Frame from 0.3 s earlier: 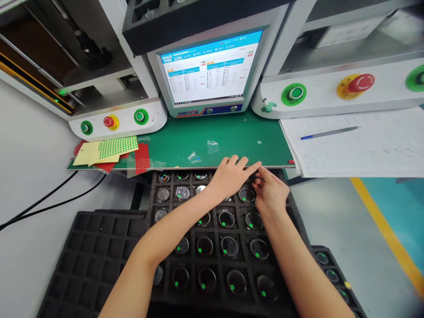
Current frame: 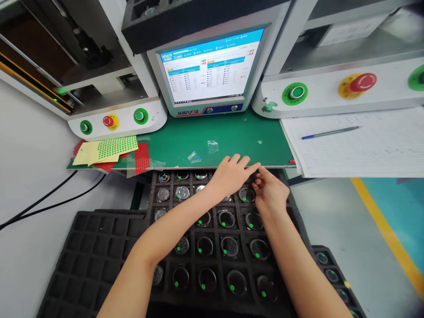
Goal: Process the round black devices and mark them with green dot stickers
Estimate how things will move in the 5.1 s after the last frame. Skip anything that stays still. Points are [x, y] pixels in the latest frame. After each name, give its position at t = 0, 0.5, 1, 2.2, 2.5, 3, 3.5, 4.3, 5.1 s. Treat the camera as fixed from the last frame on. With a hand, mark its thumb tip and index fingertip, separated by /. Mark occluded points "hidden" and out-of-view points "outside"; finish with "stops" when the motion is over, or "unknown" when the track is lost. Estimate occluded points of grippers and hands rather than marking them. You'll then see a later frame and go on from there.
yellow sheet of green dot stickers: [114, 148] [114, 148] [114, 148] [192, 250] [202, 246] [184, 259] [173, 272] [152, 281] [177, 206]
left hand: [247, 170]/[257, 164] [251, 171]/[254, 169] [168, 154]/[170, 153] [167, 276]/[180, 282] [147, 247]/[165, 223] [186, 259]/[200, 242] [179, 278]/[191, 287] [159, 288]/[155, 311] [146, 302]/[149, 295]
right hand: [258, 167]/[259, 170] [267, 174]/[261, 173] [256, 185]/[270, 182] [209, 206]/[199, 226] [204, 249]/[204, 244] [205, 256]/[199, 253] [194, 270]/[186, 272] [174, 281]/[168, 284] [183, 230]/[194, 216]

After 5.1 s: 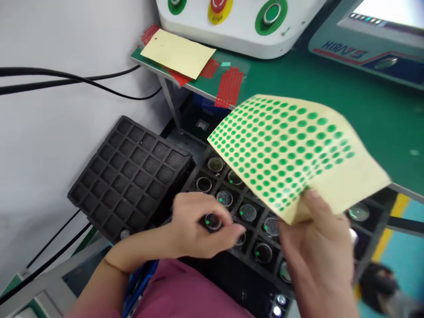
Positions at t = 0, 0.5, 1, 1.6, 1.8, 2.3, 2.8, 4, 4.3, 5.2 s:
yellow sheet of green dot stickers: [295, 155] [244, 187] [229, 169] [228, 170] [161, 158] [148, 162] [177, 173] [193, 173] [137, 158] [200, 175]
green dot sticker: hidden hidden hidden hidden [238, 204] [191, 213] [211, 215] stops
green dot sticker: hidden hidden hidden hidden hidden hidden hidden [216, 205] [210, 190] hidden
left hand: [235, 226]/[231, 220] [251, 193]/[249, 196] [258, 200]/[247, 214] [244, 190]/[237, 200] [160, 154]/[158, 156] [139, 160]/[143, 168] [174, 175]/[181, 175] [200, 180]/[190, 201] [157, 163]/[152, 186] [208, 174]/[196, 199]
right hand: [296, 185]/[297, 178] [271, 213]/[296, 204] [270, 214]/[273, 216] [259, 217]/[264, 219] [238, 205]/[238, 208] [199, 211]/[199, 217] [207, 207]/[212, 211] [223, 205]/[223, 204] [213, 187]/[215, 191] [218, 200]/[218, 198]

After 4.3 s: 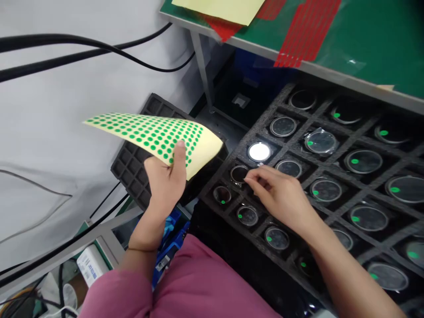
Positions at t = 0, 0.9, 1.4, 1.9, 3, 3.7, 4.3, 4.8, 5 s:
yellow sheet of green dot stickers: [162, 138] [254, 166] hidden hidden [212, 113] [280, 149] [263, 144] hidden [277, 124]
left hand: [184, 145]/[178, 171] [251, 163]/[230, 192] [277, 186]/[262, 182] [271, 184]/[266, 181] [199, 131]/[181, 163] [271, 164]/[231, 191] [281, 164]/[243, 195] [242, 140]/[219, 174] [244, 141]/[220, 172]
right hand: [251, 177]/[252, 182] [262, 199]/[264, 197] [290, 198]/[286, 192] [296, 204]/[288, 194] [265, 155]/[263, 161] [269, 183]/[270, 181] [274, 184]/[279, 183] [292, 129]/[290, 133] [287, 132]/[287, 133]

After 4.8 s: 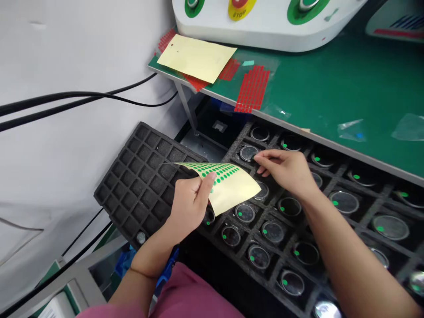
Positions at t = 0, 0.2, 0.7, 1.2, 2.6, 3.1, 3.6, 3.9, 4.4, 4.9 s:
yellow sheet of green dot stickers: [219, 181] [219, 175] [225, 186] [230, 192] [155, 157] [184, 188] stops
black foam tray of round devices: [308, 216] [308, 216] [308, 216] [308, 216] [308, 216] [288, 231] [280, 208] [315, 246] outside outside
left hand: [214, 172]/[199, 201] [215, 172]/[200, 199] [233, 179]/[215, 214] [239, 185]/[235, 222] [150, 172]/[150, 174] [207, 159]/[207, 160] [232, 149]/[226, 150] [292, 156]/[281, 156] outside outside
right hand: [256, 158]/[255, 160] [254, 160]/[254, 160] [242, 204]/[240, 203] [245, 208]/[243, 206] [293, 151]/[295, 146] unknown

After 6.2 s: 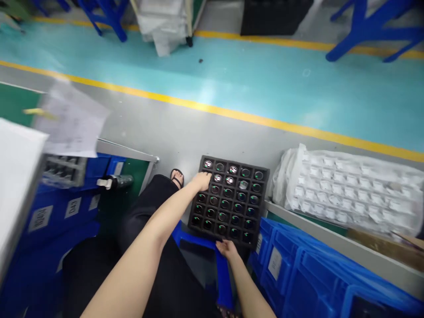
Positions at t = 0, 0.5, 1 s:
black foam tray of round devices: [227, 201] [190, 219] hidden
left hand: [207, 184]/[210, 177] outside/[94, 306] outside
right hand: [221, 231]/[218, 233] [171, 241]/[178, 223] unknown

